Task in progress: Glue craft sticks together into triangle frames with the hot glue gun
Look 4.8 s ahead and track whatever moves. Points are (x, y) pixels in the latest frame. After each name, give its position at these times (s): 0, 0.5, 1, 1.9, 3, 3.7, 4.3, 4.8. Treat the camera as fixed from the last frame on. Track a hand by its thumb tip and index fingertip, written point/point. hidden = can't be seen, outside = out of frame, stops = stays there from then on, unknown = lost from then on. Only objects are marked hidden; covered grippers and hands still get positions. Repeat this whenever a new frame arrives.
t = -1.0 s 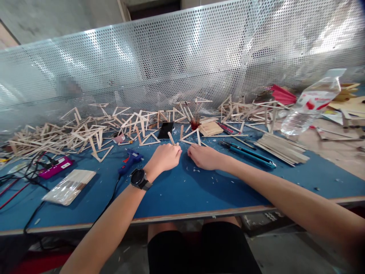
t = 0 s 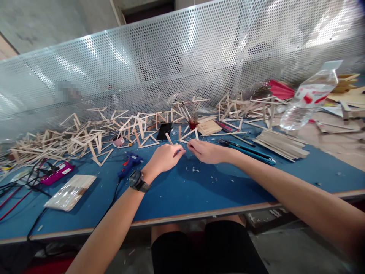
craft stick triangle frame: (171, 142) (170, 142) (171, 143) (170, 143) (171, 142) (171, 141) (171, 150) (171, 150)
left hand: (184, 152)/(182, 156) (184, 151)/(182, 153) (188, 153)/(186, 159) (194, 152)/(189, 156) (183, 151)/(182, 155) (182, 151)/(179, 156) (137, 165)/(130, 161) (126, 168)/(122, 166)
right hand: (191, 149)/(193, 153) (190, 149)/(192, 153) (188, 149)/(192, 152) (187, 140)/(184, 146) (186, 146)/(190, 151) (185, 151)/(187, 156) (185, 150)/(183, 154) (181, 153)/(181, 158)

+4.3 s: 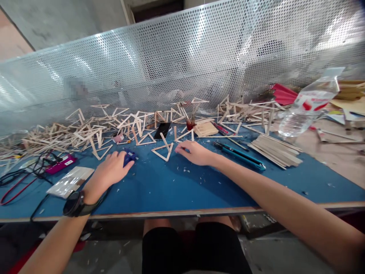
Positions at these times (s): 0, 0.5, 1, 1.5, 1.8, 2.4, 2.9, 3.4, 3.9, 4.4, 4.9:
blue hot glue gun: (129, 158) (127, 158) (124, 156) (139, 155) (139, 154) stops
left hand: (133, 161)/(127, 158) (122, 164)/(120, 162) (119, 152)/(121, 166) (137, 154)/(142, 164) (138, 153)/(142, 162) (137, 152)/(139, 160) (137, 152)/(143, 160) (137, 151)/(142, 162) (137, 153)/(142, 161) stops

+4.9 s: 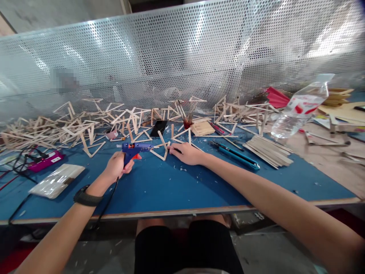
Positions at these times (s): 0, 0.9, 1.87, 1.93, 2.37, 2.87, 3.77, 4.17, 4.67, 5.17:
blue hot glue gun: (132, 150) (133, 151) (134, 152) (133, 152) (135, 154) (136, 155) (139, 154) stops
left hand: (133, 153)/(137, 158) (119, 143)/(141, 158) (135, 154)/(139, 161) (135, 156)/(139, 161) (135, 157)/(135, 166) (136, 157)/(132, 168) (137, 156)/(137, 166) stops

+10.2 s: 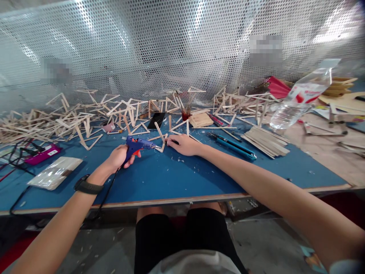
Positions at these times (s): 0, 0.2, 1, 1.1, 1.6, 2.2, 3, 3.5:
left hand: (134, 145)/(138, 156) (129, 137)/(141, 153) (120, 132)/(142, 153) (120, 132)/(142, 154) (120, 133)/(141, 154) (133, 144)/(138, 156) stops

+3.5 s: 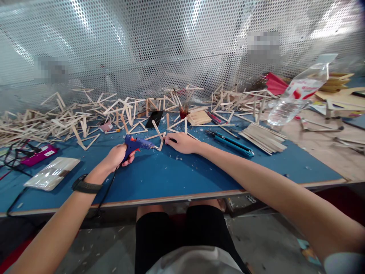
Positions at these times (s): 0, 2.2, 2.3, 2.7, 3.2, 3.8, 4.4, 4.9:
blue hot glue gun: (134, 144) hidden hidden (115, 145) (119, 144) (112, 147) stops

